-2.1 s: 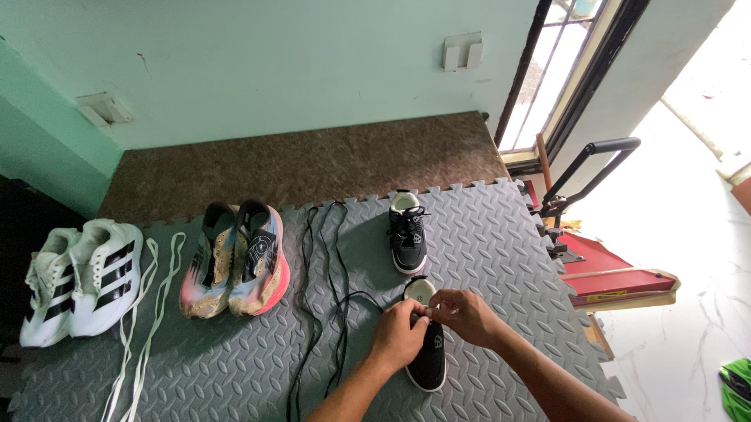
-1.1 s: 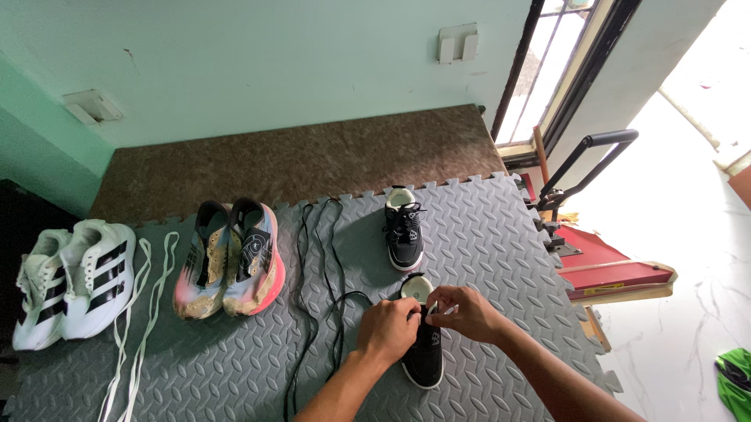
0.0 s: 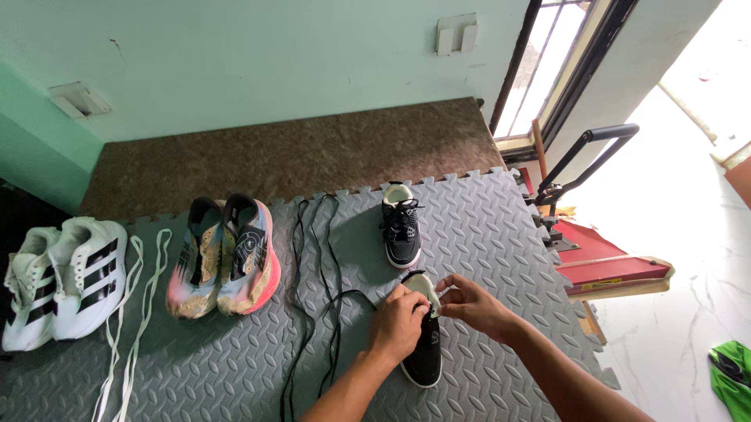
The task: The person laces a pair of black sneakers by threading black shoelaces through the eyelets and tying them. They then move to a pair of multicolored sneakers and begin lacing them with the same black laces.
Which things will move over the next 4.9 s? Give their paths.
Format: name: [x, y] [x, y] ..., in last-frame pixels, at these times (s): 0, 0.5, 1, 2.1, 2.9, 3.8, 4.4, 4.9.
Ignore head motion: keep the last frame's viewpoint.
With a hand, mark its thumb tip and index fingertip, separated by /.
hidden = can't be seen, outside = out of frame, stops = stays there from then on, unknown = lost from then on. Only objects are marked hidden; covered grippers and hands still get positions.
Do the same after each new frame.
black shoelace: [428, 309] [428, 311] [428, 311] [440, 299] [431, 300] [432, 301] [423, 306] [429, 300]
left hand: [425, 305]/[424, 303] [424, 307]/[423, 306] [422, 308]/[424, 306] [418, 318]/[417, 298] [417, 330]/[414, 298] [405, 317]/[401, 302] [400, 316]/[406, 299] [397, 317]/[401, 296]
right hand: [441, 309]/[436, 293] [436, 310]/[434, 297] [438, 319]/[438, 309] [519, 258]/[521, 259] [439, 289]/[440, 296] [462, 282]/[461, 284] [424, 299]/[426, 298] [437, 283]/[435, 291]

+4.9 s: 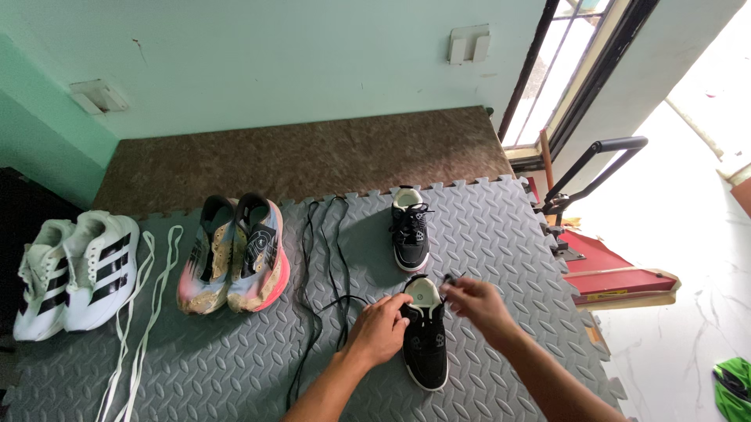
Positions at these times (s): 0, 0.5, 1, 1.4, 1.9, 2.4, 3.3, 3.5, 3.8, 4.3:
black shoelace: [437, 305] [430, 292] [420, 304] [433, 311] [437, 311] [438, 311] stops
left hand: [405, 321]/[408, 300] [421, 270]/[428, 286] [404, 245]/[411, 257] [424, 287]/[424, 294] [440, 316]/[434, 309] [439, 314]/[433, 314] [450, 316]/[445, 301] [443, 309]/[438, 309] [443, 308]/[442, 298] [444, 312]/[438, 307]
right hand: [445, 288]/[442, 296] [429, 292]/[437, 305] [434, 314]/[437, 297] [449, 314]/[445, 307] [450, 315]/[441, 310] [448, 315]/[442, 310] [448, 305]/[445, 313] [450, 305]/[447, 313] stops

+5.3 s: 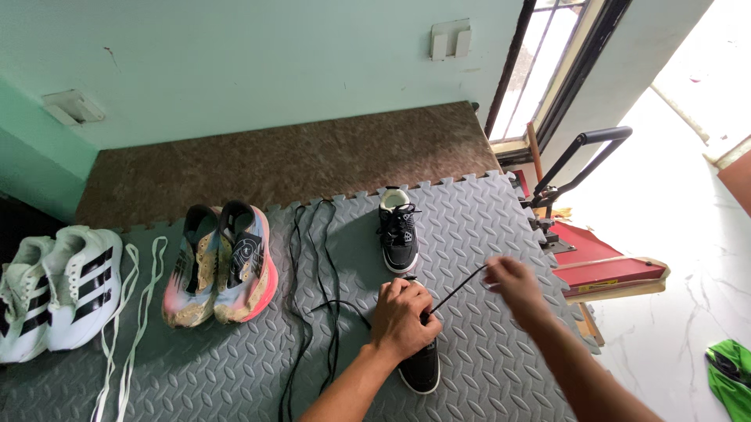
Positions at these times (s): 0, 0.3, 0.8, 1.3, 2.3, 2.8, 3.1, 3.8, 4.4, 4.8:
black shoelace: [437, 307] [443, 306] [434, 307] [432, 301] [430, 309] [433, 304] [421, 311] [426, 304] [408, 290] [410, 291]
left hand: [431, 316]/[425, 313] [429, 316]/[424, 312] [427, 316]/[424, 308] [425, 313]/[424, 303] [427, 317]/[427, 306] [406, 307]/[402, 299] [379, 306]/[379, 332] [378, 290]/[374, 281] [410, 289]/[415, 289] [408, 289]/[413, 286]
right hand: [490, 261]/[485, 267] [523, 258]/[518, 263] [435, 307]/[438, 323] [436, 301]/[437, 306] [441, 303]/[441, 310] [442, 300]/[436, 294] [438, 311]/[431, 297] [445, 269]/[436, 274] [414, 288]/[408, 260] [422, 301]/[425, 292]

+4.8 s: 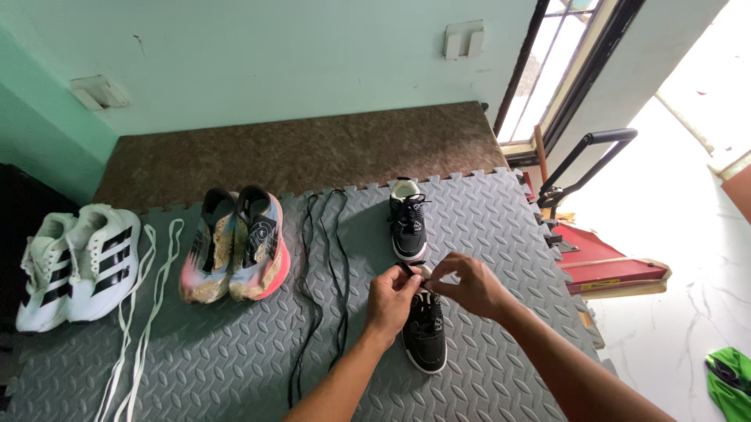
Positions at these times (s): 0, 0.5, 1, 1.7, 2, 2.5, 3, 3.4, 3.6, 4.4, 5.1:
black shoelace: [420, 279] [420, 284] [423, 285] [420, 288] [425, 294] [426, 296] stops
left hand: [419, 276]/[423, 274] [424, 278]/[426, 277] [422, 281]/[427, 279] [392, 284]/[397, 286] [378, 294]/[381, 302] [375, 290]/[369, 301] [410, 308]/[405, 302] [401, 303]/[397, 301] [401, 303]/[397, 300] [398, 304]/[393, 305] [405, 301]/[399, 310]
right hand: [432, 288]/[435, 281] [427, 305]/[429, 301] [427, 295]/[421, 280] [462, 263]/[468, 280] [490, 274]/[504, 290] [477, 289]/[478, 286] [439, 300]/[435, 291] [449, 299]/[447, 293] [450, 299]/[449, 295] [454, 301]/[452, 298] [445, 299]/[453, 306]

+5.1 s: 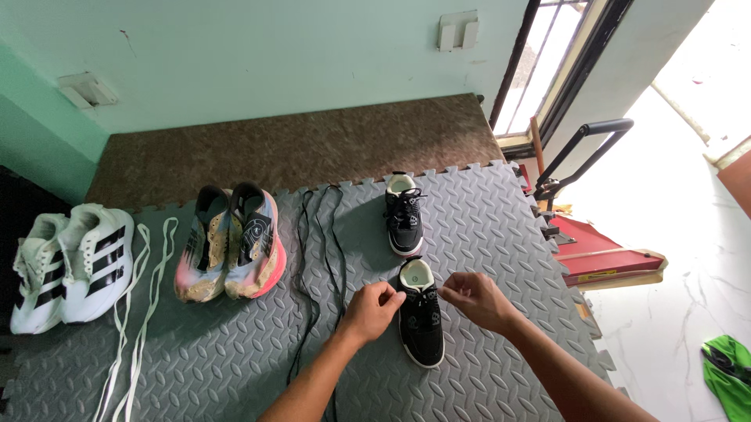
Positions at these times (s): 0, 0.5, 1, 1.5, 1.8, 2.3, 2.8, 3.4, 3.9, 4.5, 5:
left hand: [401, 295]/[394, 304] [393, 276]/[402, 281] [411, 278]/[414, 278] [411, 280]/[415, 277] [414, 282]/[420, 279] [418, 284]/[422, 282] [416, 280]/[415, 279] [412, 279]/[414, 277] [417, 287]/[420, 286] [417, 295]/[419, 289] [410, 290]/[408, 285]
right hand: [440, 291]/[449, 299] [449, 274]/[437, 277] [431, 282]/[425, 282] [427, 288]/[425, 277] [426, 286]/[421, 279] [422, 287]/[430, 287] [427, 279]/[426, 281] [424, 296]/[417, 284] [424, 298]/[425, 285] [424, 297]/[424, 288] [429, 284]/[426, 285]

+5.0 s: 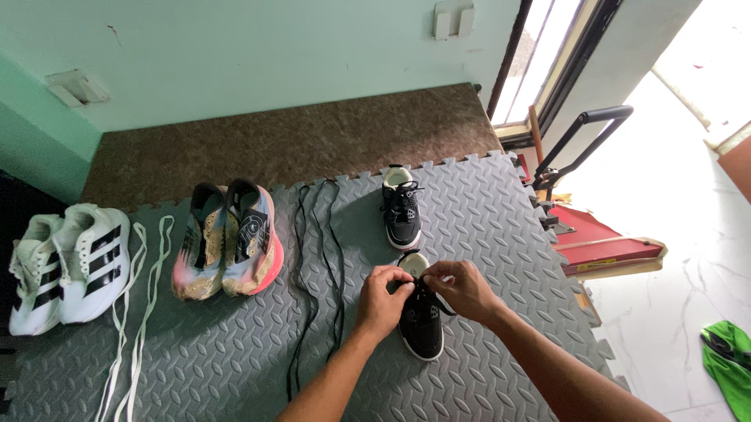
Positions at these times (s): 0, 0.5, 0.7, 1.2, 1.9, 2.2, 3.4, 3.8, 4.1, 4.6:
left hand: [410, 284]/[407, 279] [399, 283]/[401, 282] [398, 280]/[400, 282] [392, 284]/[390, 292] [390, 292]/[392, 289] [402, 295]/[399, 292] [378, 288]/[381, 297] [376, 287]/[378, 295] [378, 286]/[379, 294] [383, 282]/[387, 288]
right hand: [428, 278]/[425, 279] [442, 271]/[441, 277] [439, 268]/[435, 281] [456, 277]/[452, 286] [468, 279]/[464, 288] [460, 278]/[451, 279] [452, 281]/[456, 286] [455, 282]/[457, 285] [455, 282]/[456, 282] [456, 271]/[446, 273]

